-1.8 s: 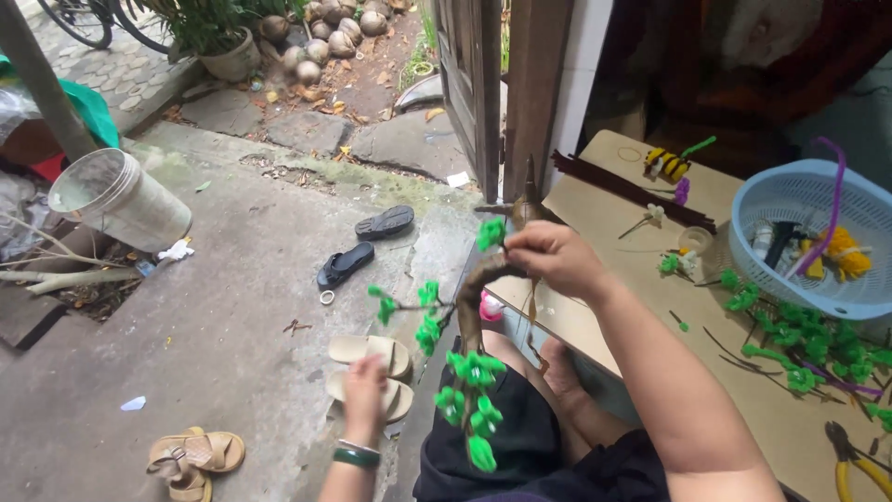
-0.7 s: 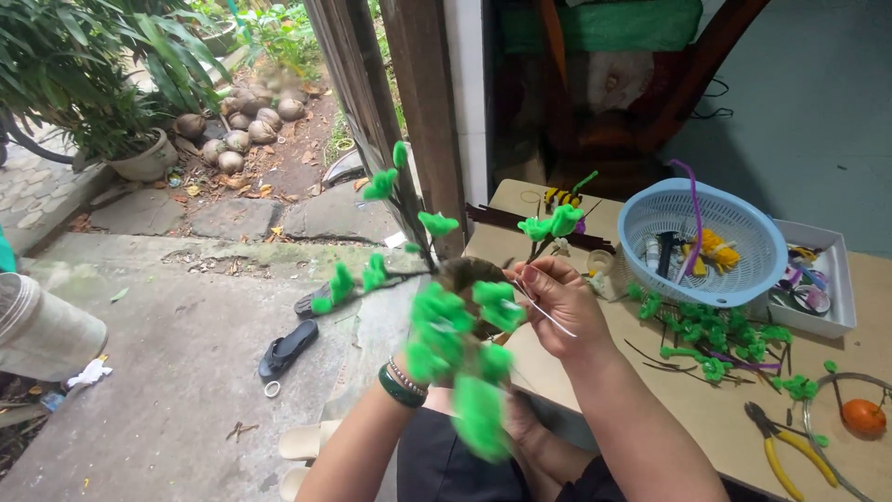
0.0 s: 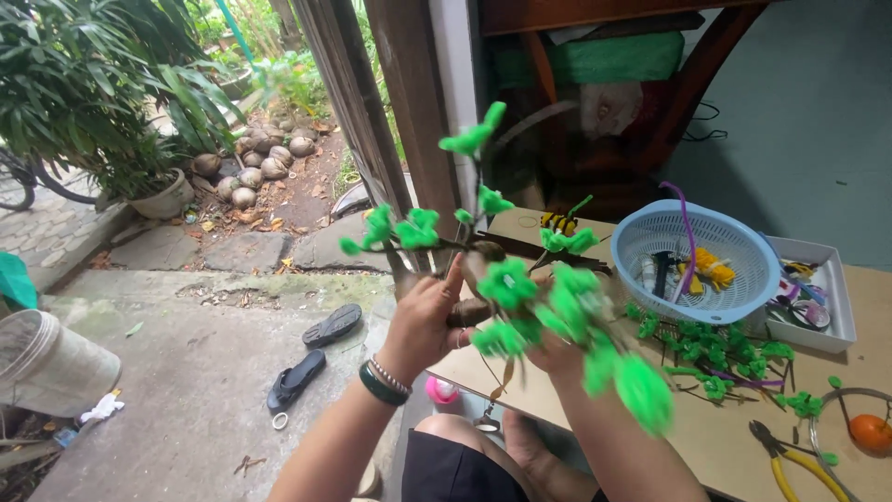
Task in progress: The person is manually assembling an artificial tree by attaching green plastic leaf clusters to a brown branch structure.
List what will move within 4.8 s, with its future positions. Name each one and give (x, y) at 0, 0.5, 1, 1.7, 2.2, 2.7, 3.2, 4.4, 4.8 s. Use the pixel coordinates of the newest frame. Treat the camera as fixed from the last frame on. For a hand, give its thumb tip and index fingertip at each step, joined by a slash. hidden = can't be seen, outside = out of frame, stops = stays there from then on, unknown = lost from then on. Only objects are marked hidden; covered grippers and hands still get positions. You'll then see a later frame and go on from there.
artificial tree with brown trunk: (481, 265) (478, 273) (471, 282) (464, 397) (449, 414) (448, 416) (448, 430) (439, 435) (439, 436)
green flower sprig with twigs: (567, 241) (564, 249) (560, 280) (485, 368) (451, 391) (443, 401) (426, 430) (417, 420) (413, 414)
left hand: (478, 343)/(460, 261) (437, 328)/(447, 273) (436, 340)/(441, 282) (369, 411)/(353, 402) (446, 407)/(454, 395) (438, 417)/(430, 418) (426, 429)/(436, 434) (413, 426)/(422, 424) (416, 421)/(422, 426)
right hand: (521, 287)/(520, 286) (512, 296)/(521, 288) (503, 315)/(507, 308) (471, 393)/(469, 399) (445, 412)/(460, 424) (436, 420)/(459, 430) (443, 429)/(434, 432) (431, 427)/(424, 426) (433, 424)/(426, 427)

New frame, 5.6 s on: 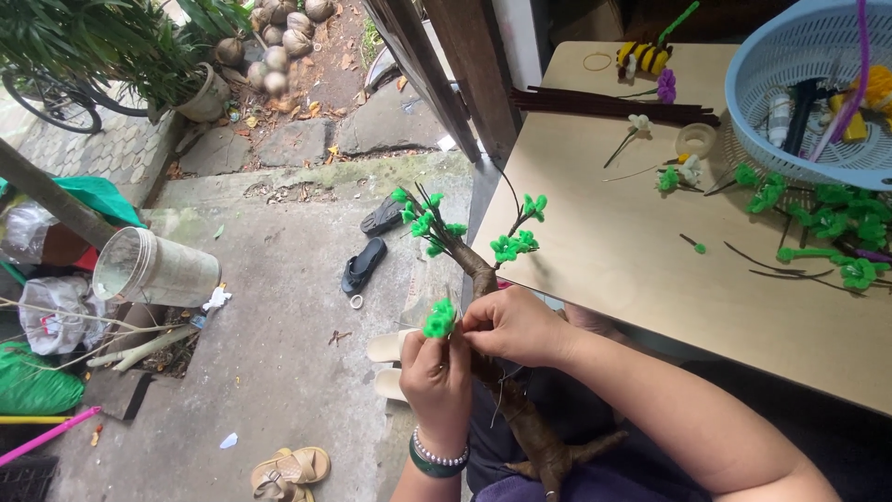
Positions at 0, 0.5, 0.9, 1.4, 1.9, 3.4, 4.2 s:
artificial tree with brown trunk: (482, 356) (481, 354) (484, 350) (488, 354) (485, 347) (495, 346) (506, 343)
green flower sprig with twigs: (440, 319) (453, 315) (460, 316) (450, 322) (445, 325) (442, 316) (464, 297)
left hand: (454, 330)/(460, 338) (458, 332)/(451, 331) (457, 327)/(469, 327) (465, 327)/(460, 336) (464, 322)/(468, 323) (466, 315)/(463, 323) (476, 314)/(467, 321)
right hand: (468, 337)/(469, 344) (469, 332)/(468, 338) (484, 324)/(484, 327) (482, 321)/(476, 320) (480, 309)/(488, 302) (475, 317)/(484, 307) (482, 318)/(508, 300)

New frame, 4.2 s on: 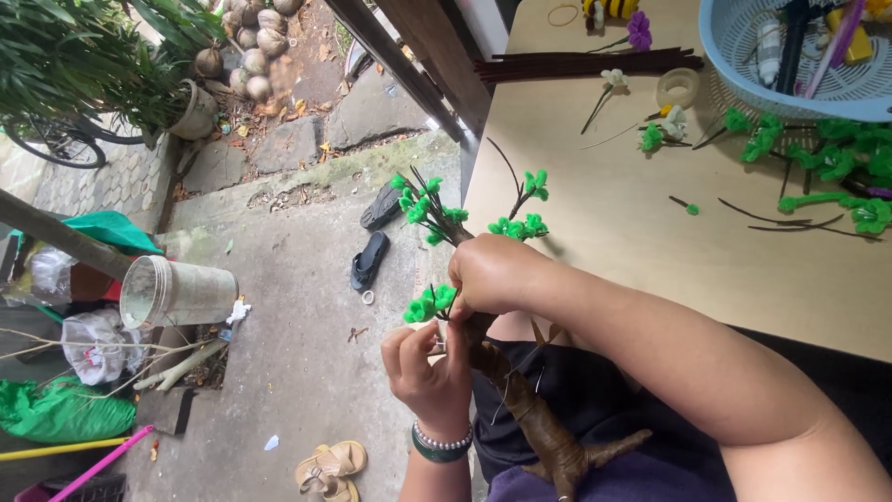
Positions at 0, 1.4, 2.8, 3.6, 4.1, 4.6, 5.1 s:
artificial tree with brown trunk: (479, 346) (482, 344) (491, 299) (499, 275) (492, 272) (472, 263) (476, 257)
green flower sprig with twigs: (431, 304) (415, 315) (462, 290) (515, 287) (524, 291) (482, 310) (462, 274)
small green bud on stem: (684, 205) (684, 205) (681, 203) hidden hidden (669, 253) (700, 236)
left hand: (445, 320)/(435, 329) (448, 317)/(449, 325) (468, 315)/(467, 316) (480, 312)/(483, 306) (492, 315)/(488, 308) (453, 298)/(474, 325) (463, 303)/(436, 313)
right hand: (454, 321)/(477, 300) (461, 321)/(470, 306) (680, 218)/(682, 195) (501, 292)/(494, 284) (502, 291)/(495, 268) (682, 251)/(680, 250) (738, 236)/(743, 216)

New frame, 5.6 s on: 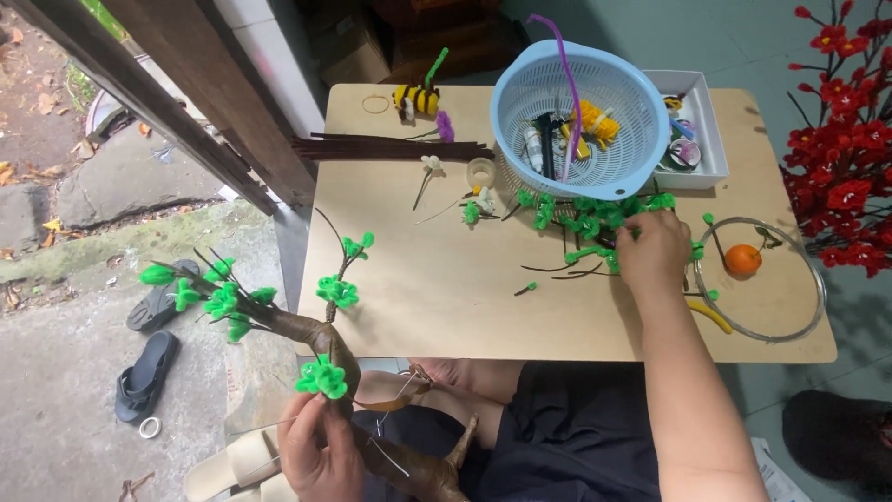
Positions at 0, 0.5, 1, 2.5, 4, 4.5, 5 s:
artificial tree with brown trunk: (339, 356) (385, 343) (441, 344) (407, 354) (388, 351) stops
green flower sprig with twigs: (322, 376) (396, 369) (477, 377) (414, 393) (369, 383) (368, 383) (379, 383)
single green flower on stem: hidden (590, 251) (415, 369) (370, 399) hidden hidden hidden
left hand: (332, 404)/(321, 398) (367, 409)/(359, 413) (408, 422)/(393, 432) (377, 416)/(370, 411) (344, 418)/(344, 411) (350, 415)/(346, 409) (357, 420)/(353, 412)
right hand: (626, 229)/(631, 225) (588, 264)/(601, 251) (433, 385)/(418, 371) (373, 401)/(365, 406) (374, 408)/(370, 402) (377, 404)/(386, 396) (375, 407)/(385, 373)

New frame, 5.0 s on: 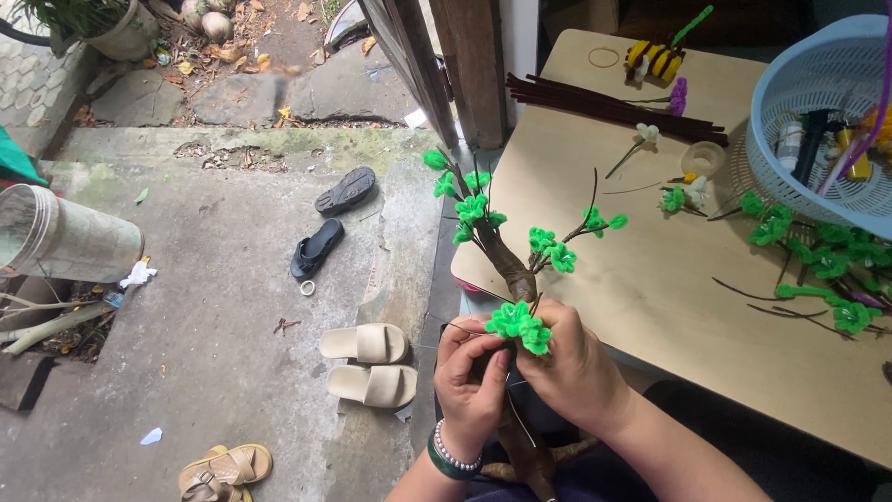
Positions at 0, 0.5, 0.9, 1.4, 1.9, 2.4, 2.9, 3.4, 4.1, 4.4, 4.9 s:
artificial tree with brown trunk: (521, 304) (521, 303) (519, 304) (517, 302) (516, 296) (579, 322) stops
green flower sprig with twigs: (520, 328) (514, 324) (510, 325) (509, 324) (506, 320) (660, 304) stops
small green bud on stem: hidden hidden (503, 346) (500, 342) (497, 338) (558, 420) hidden hidden (679, 297) stops
single green flower on stem: hidden hidden hidden hidden hidden (633, 303) (791, 338) (761, 359) (748, 408) (733, 421) hidden
left hand: (501, 348)/(500, 339) (501, 344)/(497, 336) (495, 345)/(494, 339) (491, 343)/(491, 337) (488, 339)/(489, 335) (542, 397)/(545, 398) (641, 344)/(656, 335) (675, 363)/(704, 313) (717, 412)/(717, 407) (708, 430)/(714, 425) (698, 464)/(693, 463)
right hand: (516, 345)/(537, 320) (520, 351)/(543, 346) (511, 352)/(521, 330) (515, 349)/(507, 333) (511, 329)/(492, 320) (617, 325)/(615, 308) (765, 351)/(762, 338) (733, 369)/(728, 356) (725, 422)/(735, 409) (707, 422)/(705, 419) (701, 466)/(707, 467)

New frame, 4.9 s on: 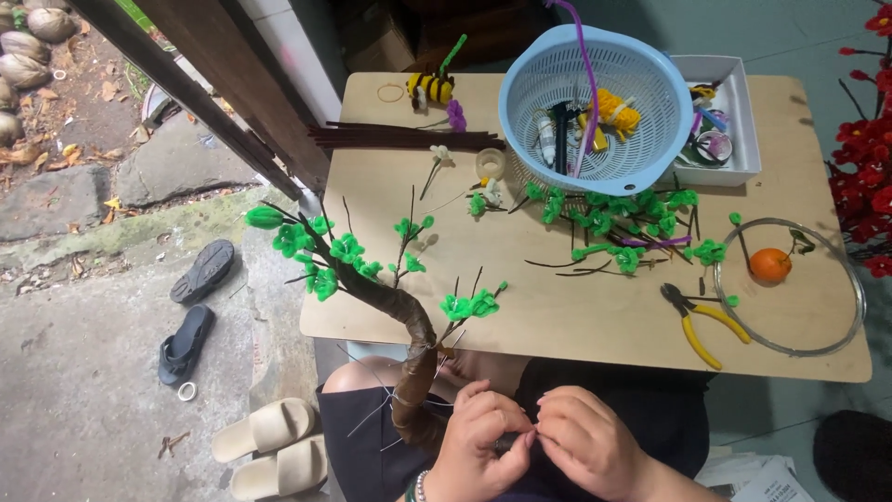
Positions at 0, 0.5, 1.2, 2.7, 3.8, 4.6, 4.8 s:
single green flower on stem: hidden hidden outside outside (324, 396) (328, 373) (328, 371)
left hand: (533, 433)/(529, 434) (543, 481)/(532, 473) outside outside (308, 396)/(312, 383) (312, 377)/(315, 371) (313, 375)/(316, 371)
right hand: (541, 433)/(544, 432) (541, 462)/(549, 464) outside (415, 460)/(425, 392) (473, 383)/(464, 355) (541, 219)/(533, 204) (515, 229)/(509, 219)

